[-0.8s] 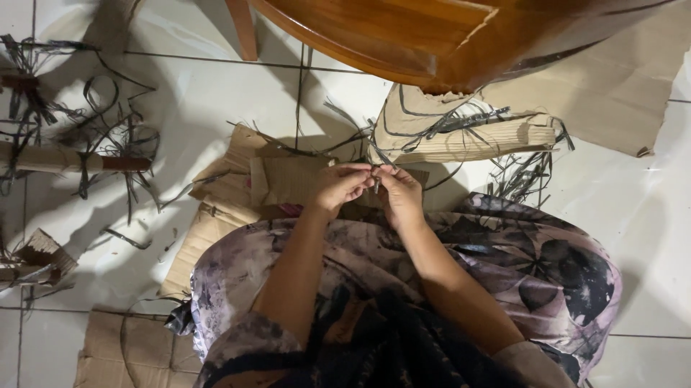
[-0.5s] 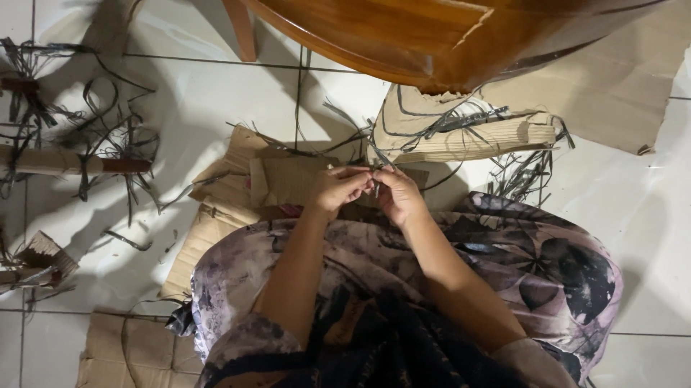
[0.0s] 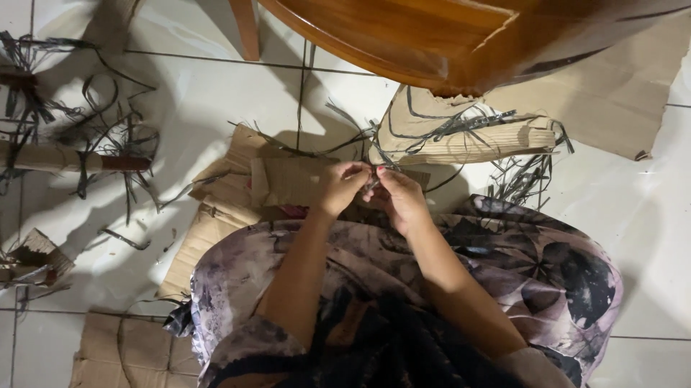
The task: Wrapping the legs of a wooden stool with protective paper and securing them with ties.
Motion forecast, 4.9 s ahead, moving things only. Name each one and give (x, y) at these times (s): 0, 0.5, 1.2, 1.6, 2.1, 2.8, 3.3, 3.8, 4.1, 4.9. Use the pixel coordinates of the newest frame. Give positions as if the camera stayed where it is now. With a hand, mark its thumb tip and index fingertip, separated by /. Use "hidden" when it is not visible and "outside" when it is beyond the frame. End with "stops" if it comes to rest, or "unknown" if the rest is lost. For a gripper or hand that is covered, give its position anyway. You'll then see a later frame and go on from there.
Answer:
black plastic raffia tie: (374, 172) (373, 177) (373, 187) (370, 202) (397, 180) (366, 188) (374, 208) (352, 182) (356, 170) (368, 243)
left hand: (374, 175)/(373, 171) (370, 173)/(371, 169) (360, 189)/(355, 185) (367, 209)/(375, 210) (347, 172)/(352, 160) (350, 180)/(348, 174) (365, 210)/(372, 200) (346, 155)/(313, 130) (332, 161)/(340, 159) (380, 211)/(390, 216)
right hand: (374, 169)/(373, 175) (373, 183)/(374, 178) (390, 197)/(394, 189) (380, 219)/(367, 191) (455, 189)/(446, 194) (399, 210)/(397, 196) (378, 220)/(378, 215) (382, 217)/(375, 207) (378, 203)/(367, 181) (364, 222)/(383, 231)

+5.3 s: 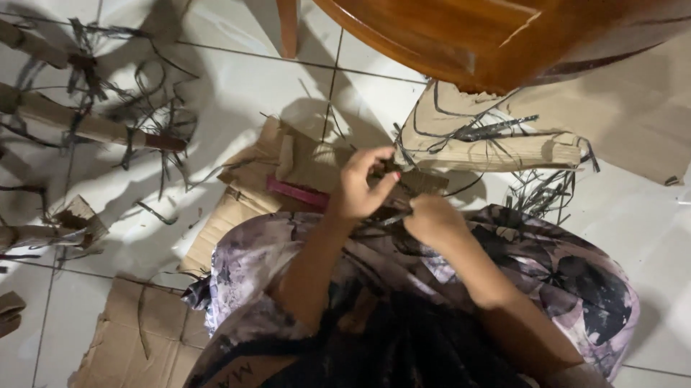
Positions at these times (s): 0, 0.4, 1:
black plastic raffia tie: (389, 210) (392, 212) (380, 194)
left hand: (397, 173)/(393, 150) (349, 167)/(362, 141) (359, 176)/(355, 186)
right hand: (406, 223)/(414, 217) (411, 221)/(416, 218) (388, 203)/(395, 207)

